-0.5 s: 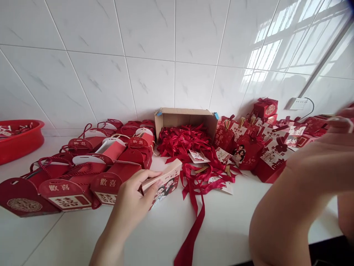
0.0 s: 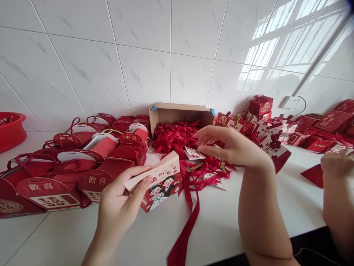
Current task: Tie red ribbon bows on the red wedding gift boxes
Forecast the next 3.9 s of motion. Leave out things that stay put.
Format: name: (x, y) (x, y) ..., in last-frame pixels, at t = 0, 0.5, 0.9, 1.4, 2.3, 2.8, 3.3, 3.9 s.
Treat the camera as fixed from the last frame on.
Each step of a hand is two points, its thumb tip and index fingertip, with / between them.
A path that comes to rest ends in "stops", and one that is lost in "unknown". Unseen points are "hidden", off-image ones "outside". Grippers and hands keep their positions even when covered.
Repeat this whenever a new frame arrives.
red and white gift box with cartoon wedding couple: (159, 183) (158, 187) (156, 191) (151, 191) stops
long red satin ribbon: (193, 217) (193, 217) (194, 215) (188, 181) hidden hidden hidden hidden
left hand: (150, 176)/(148, 169) (150, 177)/(149, 171) (152, 180)/(151, 178) (148, 177)/(146, 177) stops
right hand: (201, 151)/(195, 141) (171, 169)/(171, 168) (183, 167)/(184, 162) (187, 141)/(187, 144) (249, 143)/(241, 152) (189, 160)/(190, 157) (191, 167)/(193, 164) (194, 140)/(192, 139)

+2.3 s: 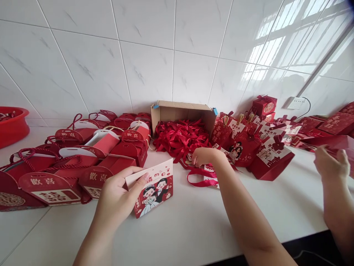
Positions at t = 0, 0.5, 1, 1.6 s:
right hand: (252, 143)/(244, 152) (190, 159)/(191, 156) (192, 166)/(194, 163) (197, 138)/(195, 137)

